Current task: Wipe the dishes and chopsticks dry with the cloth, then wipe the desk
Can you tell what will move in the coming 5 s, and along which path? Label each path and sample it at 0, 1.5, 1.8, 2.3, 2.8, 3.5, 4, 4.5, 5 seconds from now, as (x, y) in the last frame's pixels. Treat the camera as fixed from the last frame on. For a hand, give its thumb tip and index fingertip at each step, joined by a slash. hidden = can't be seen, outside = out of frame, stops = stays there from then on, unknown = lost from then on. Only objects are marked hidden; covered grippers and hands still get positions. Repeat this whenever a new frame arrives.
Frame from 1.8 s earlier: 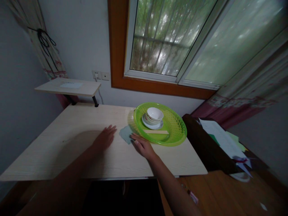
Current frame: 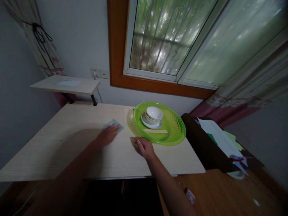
light blue cloth: (113, 127) (128, 119) (129, 124) (128, 130) (107, 113) (96, 130) (119, 121) (92, 123) (89, 121)
left hand: (116, 134)/(120, 129) (133, 126)/(136, 125) (133, 132)/(136, 130) (130, 138)/(136, 134) (112, 117)/(114, 114) (101, 139)/(105, 132) (124, 127)/(127, 123) (98, 129)/(100, 123) (94, 125)/(96, 120)

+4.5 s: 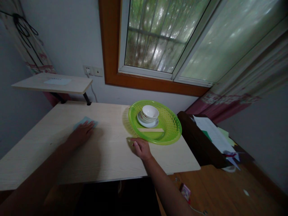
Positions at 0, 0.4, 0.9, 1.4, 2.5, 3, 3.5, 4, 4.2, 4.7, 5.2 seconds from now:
light blue cloth: (85, 124) (82, 122) (106, 113) (123, 118) (117, 133) (119, 125) (120, 119) (125, 133) (118, 138) (98, 137) (104, 130)
left hand: (92, 130)/(95, 124) (87, 126)/(90, 121) (111, 116)/(113, 113) (131, 125)/(133, 121) (86, 131)/(89, 126) (82, 132)/(85, 126) (82, 132)/(85, 126) (82, 132)/(85, 126) (82, 132)/(84, 126) (82, 132)/(86, 126) (103, 138)/(107, 132)
right hand: (134, 143)/(130, 140) (134, 142)/(130, 141) (135, 141)/(130, 140) (135, 142)/(131, 140) (116, 144)/(114, 138) unknown

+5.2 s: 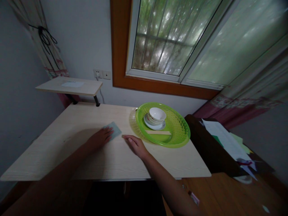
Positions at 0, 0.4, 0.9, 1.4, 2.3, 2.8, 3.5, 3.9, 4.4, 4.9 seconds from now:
light blue cloth: (112, 131) (101, 125) (99, 137) (98, 140) (150, 113) (144, 120) stops
green plastic basket: (163, 125) (163, 125) (163, 125) (163, 125) (163, 125) (163, 125) (163, 125) (163, 125) (164, 123) (168, 122)
left hand: (111, 138)/(114, 133) (102, 131)/(102, 126) (98, 137)/(101, 136) (104, 132)/(104, 133) (139, 108)/(135, 108) (131, 116)/(129, 112) (127, 121)/(133, 113) (103, 131)/(103, 126) stops
right hand: (129, 139)/(124, 137) (130, 140)/(125, 137) (130, 140)/(125, 137) (129, 140)/(125, 137) (132, 145)/(129, 150) (131, 145)/(129, 150) (131, 146)/(127, 147) (136, 134)/(136, 129) (144, 130)/(145, 128) (149, 129)/(152, 130)

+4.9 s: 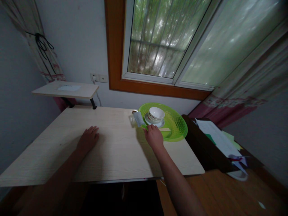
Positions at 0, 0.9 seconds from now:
left hand: (98, 134)/(98, 129) (103, 138)/(105, 130)
right hand: (145, 129)/(148, 130) (136, 143)/(135, 135)

